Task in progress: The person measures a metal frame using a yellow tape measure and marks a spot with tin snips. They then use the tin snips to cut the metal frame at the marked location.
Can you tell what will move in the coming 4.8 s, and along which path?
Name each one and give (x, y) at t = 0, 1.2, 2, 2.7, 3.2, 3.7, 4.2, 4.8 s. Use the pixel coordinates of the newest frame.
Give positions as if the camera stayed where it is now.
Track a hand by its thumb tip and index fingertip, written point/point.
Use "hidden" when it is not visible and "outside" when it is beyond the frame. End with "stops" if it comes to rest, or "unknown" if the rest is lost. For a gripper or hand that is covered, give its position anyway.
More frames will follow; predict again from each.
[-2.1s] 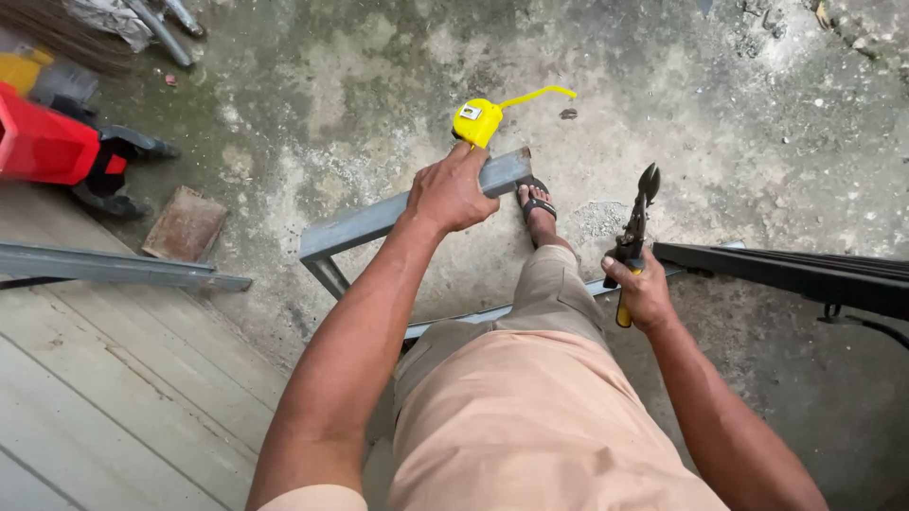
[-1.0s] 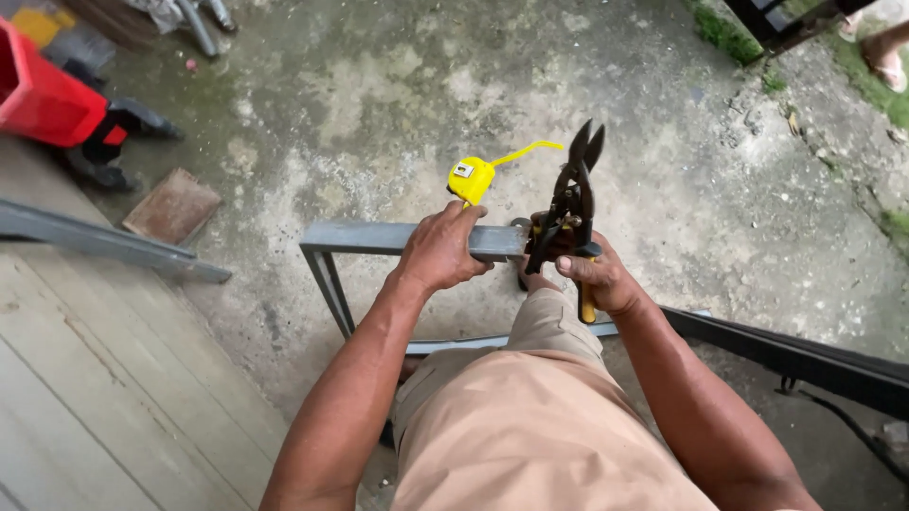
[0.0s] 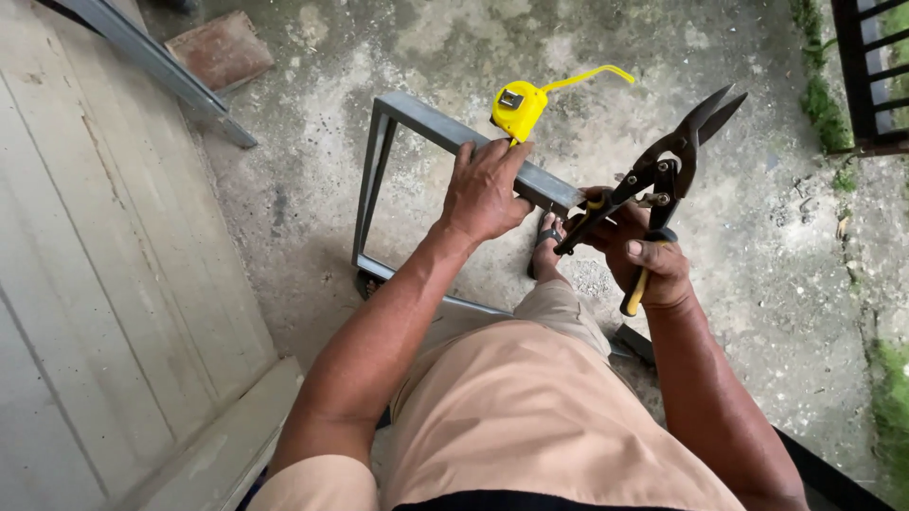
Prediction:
gray metal frame: (447, 133) (459, 171) (344, 179) (366, 179) (280, 281) (292, 407) (301, 460) (330, 317)
yellow tape measure: (518, 109) (430, 122) (266, 175) (293, 174) (228, 343) (302, 484) outside (391, 359)
tin snips with black and yellow handles: (658, 177) (591, 178) (552, 174) (604, 176) (615, 120) (475, 69) (264, 238) (259, 316)
left hand: (519, 199)/(529, 148) (483, 191)/(465, 143) (384, 197)/(342, 195) (407, 201)/(367, 196) (329, 284)/(293, 307) (351, 395)/(322, 441) (362, 429)/(344, 471) (377, 313)/(371, 351)
right hand: (624, 254)/(595, 190) (569, 256)/(541, 190) (549, 264)/(490, 196) (588, 245)/(542, 198) (619, 175)/(570, 153) (522, 125)/(462, 122) (339, 243)/(306, 268) (287, 275)/(295, 311)

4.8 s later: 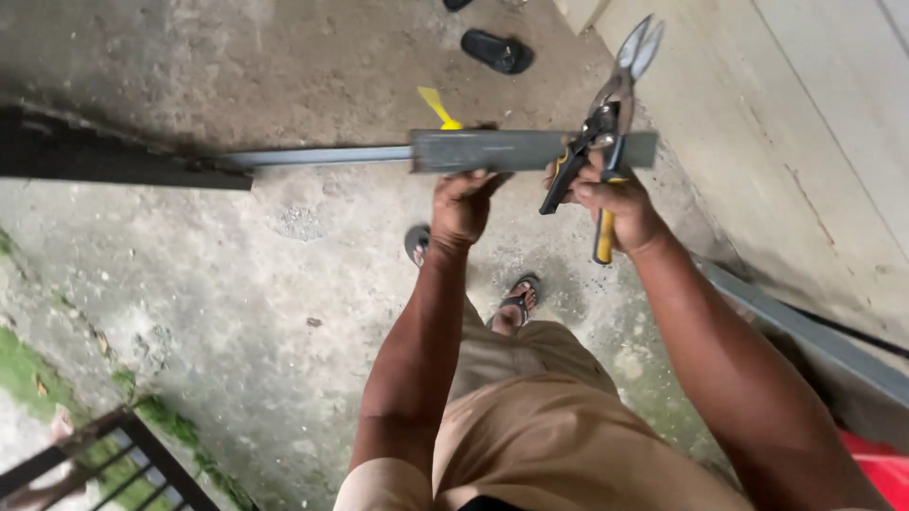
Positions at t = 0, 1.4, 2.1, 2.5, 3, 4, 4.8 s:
gray metal frame: (528, 150) (510, 61) (494, 60) (485, 65) (484, 75) (502, 57) (520, 52)
yellow tape measure: (450, 124) (394, 223) (425, 213) (376, 217) (449, 166) (472, 146) (484, 138)
tin snips with black and yellow handles: (604, 131) (563, 21) (540, 21) (526, 38) (525, 41) (539, 27) (576, 31)
left hand: (480, 171)/(475, 123) (406, 234)/(394, 196) (412, 198)/(403, 172) (330, 168)/(371, 181) (462, 108)/(463, 121) (500, 110)/(496, 118) (529, 94)/(505, 104)
right hand: (582, 188)/(568, 142) (536, 61)/(535, 60) (515, 58)/(513, 59) (498, 65)/(499, 68) (501, 74)/(502, 75) (551, 72)/(502, 64) (604, 65)/(537, 55)

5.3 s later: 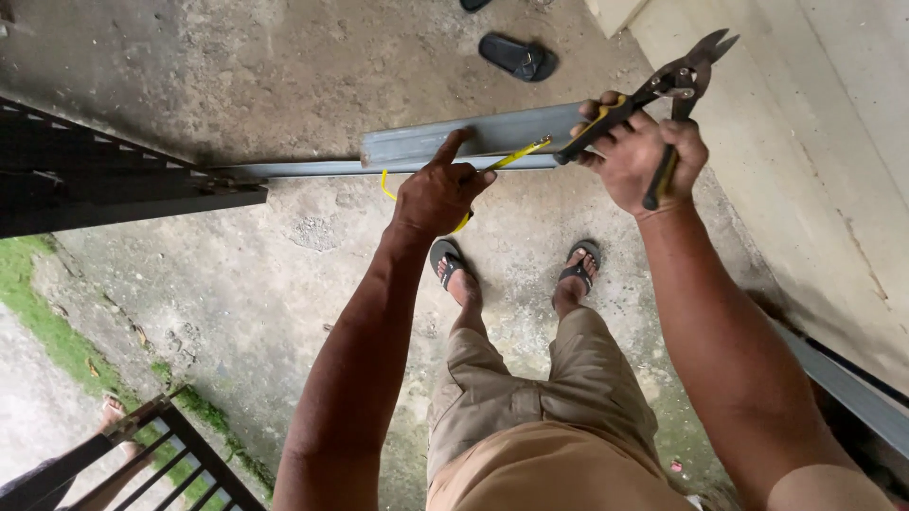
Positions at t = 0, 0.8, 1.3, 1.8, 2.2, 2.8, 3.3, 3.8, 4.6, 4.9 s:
gray metal frame: (504, 133) (540, 144) (569, 149) (571, 156) (573, 155) (563, 150) (554, 148) (550, 149) (531, 116) (528, 125)
yellow tape measure: (460, 220) (487, 168) (506, 168) (517, 180) (513, 181) (500, 175) (491, 175) (490, 177) (468, 174) (468, 186)
tin snips with black and yellow handles: (668, 97) (664, 107) (720, 156) (695, 156) (713, 160) (762, 167) (696, 169) (693, 160) (686, 155) (687, 150)
left hand: (490, 175)/(474, 192) (543, 143)/(529, 157) (564, 146)/(545, 160) (572, 157)/(564, 161) (572, 156)/(561, 164) (563, 152)/(544, 146) (546, 153)/(523, 162) (541, 152)/(520, 160) (520, 141)/(492, 141) (521, 157)/(491, 164)
right hand: (665, 130)/(607, 103) (658, 156)/(607, 120) (696, 210)/(650, 152) (678, 206)/(633, 149) (687, 216)/(654, 138) (743, 205)/(708, 141) (648, 228)/(652, 152) (630, 216)/(645, 142) (633, 209)/(634, 144) (635, 203)/(634, 138)

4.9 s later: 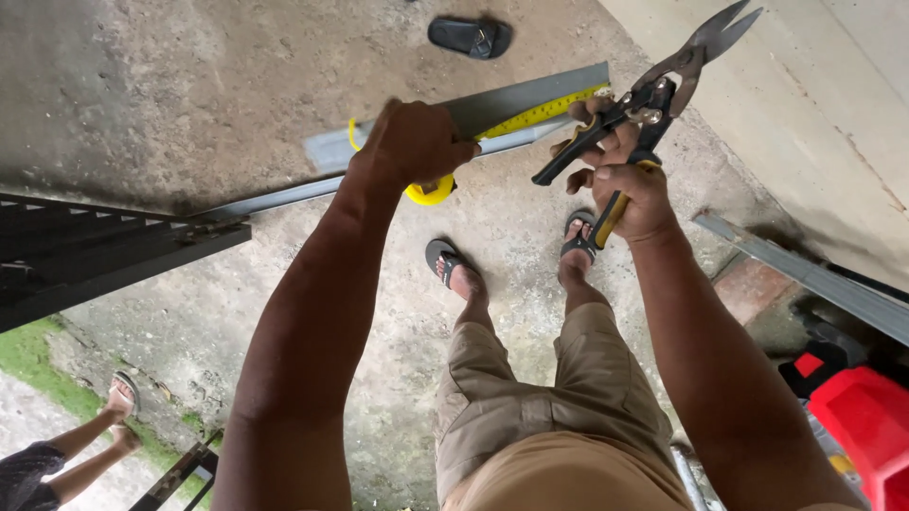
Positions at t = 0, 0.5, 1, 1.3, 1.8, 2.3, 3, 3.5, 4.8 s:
gray metal frame: (476, 112) (472, 123) (476, 111) (460, 97) (467, 98) (488, 112) (467, 111) (457, 98) (416, 117)
yellow tape measure: (429, 189) (431, 192) (312, 210) (294, 207) (290, 185) (309, 182) (305, 216) (310, 214) (314, 224)
tin snips with black and yellow handles: (649, 105) (646, 100) (666, 83) (647, 81) (665, 93) (684, 95) (650, 53) (634, 56) hidden
left hand: (478, 148)/(448, 161) (474, 154)/(452, 163) (349, 169)/(339, 167) (329, 167)/(306, 150) (332, 148)/(320, 79) (345, 151)/(353, 127) (327, 185)/(347, 149) (324, 187)/(331, 129) (326, 193)/(349, 155)
right hand: (605, 173)/(591, 103) (604, 165)/(589, 94) (616, 150)/(611, 85) (610, 151)/(601, 86) (625, 164)/(617, 98) (640, 165)/(634, 99) (617, 115)/(607, 56) (623, 89)/(607, 37) unknown

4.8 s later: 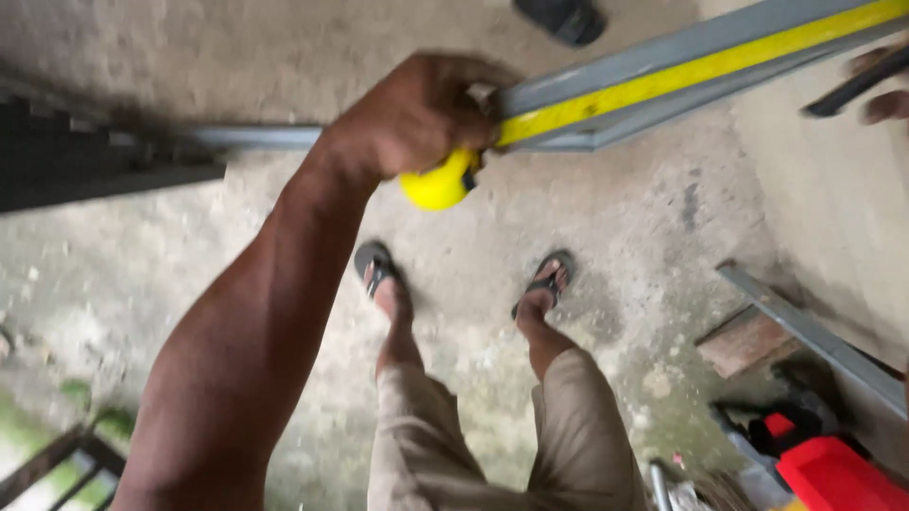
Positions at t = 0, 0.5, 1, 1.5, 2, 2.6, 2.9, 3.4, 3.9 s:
gray metal frame: (710, 54) (664, 54) (672, 84) (696, 78) (696, 82) (707, 79) (694, 62) (680, 59) (680, 51)
yellow tape measure: (439, 179) (436, 169) (424, 150) (396, 168) (401, 171) (396, 156) (399, 144) (388, 136) (384, 129)
tin snips with black and yellow handles: hidden hidden (779, 179) (806, 149) (800, 158) outside outside outside outside
left hand: (488, 136)/(524, 89) (483, 128)/(518, 91) (475, 108)/(519, 78) (452, 128)/(489, 93) (457, 133)/(500, 107) (456, 114)/(494, 92) (464, 99)/(499, 80) (450, 96)/(490, 71) (446, 97)/(484, 73)

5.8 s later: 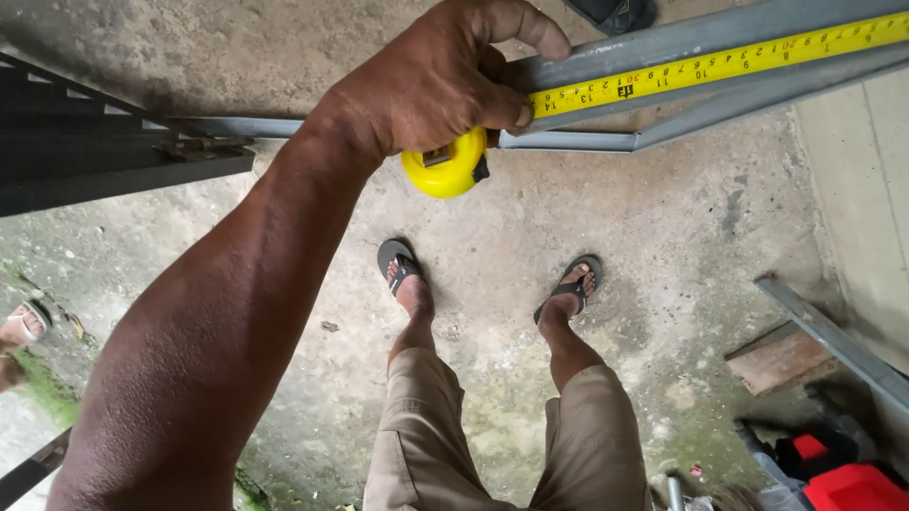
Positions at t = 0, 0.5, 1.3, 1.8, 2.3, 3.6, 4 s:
gray metal frame: (731, 50) (727, 100) (758, 89) (747, 77) (702, 60) (723, 92) (724, 86)
yellow tape measure: (445, 163) (440, 167) (416, 166) (426, 171) stops
tin snips with black and yellow handles: hidden (853, 268) (833, 175) (814, 159) (837, 128) (624, 195) (626, 189)
left hand: (528, 120)/(563, 64) (518, 127)/(552, 103) (495, 140)/(526, 111) (504, 136)/(529, 109) (505, 130)/(536, 102) (507, 148)/(534, 118) (490, 139)/(509, 121)

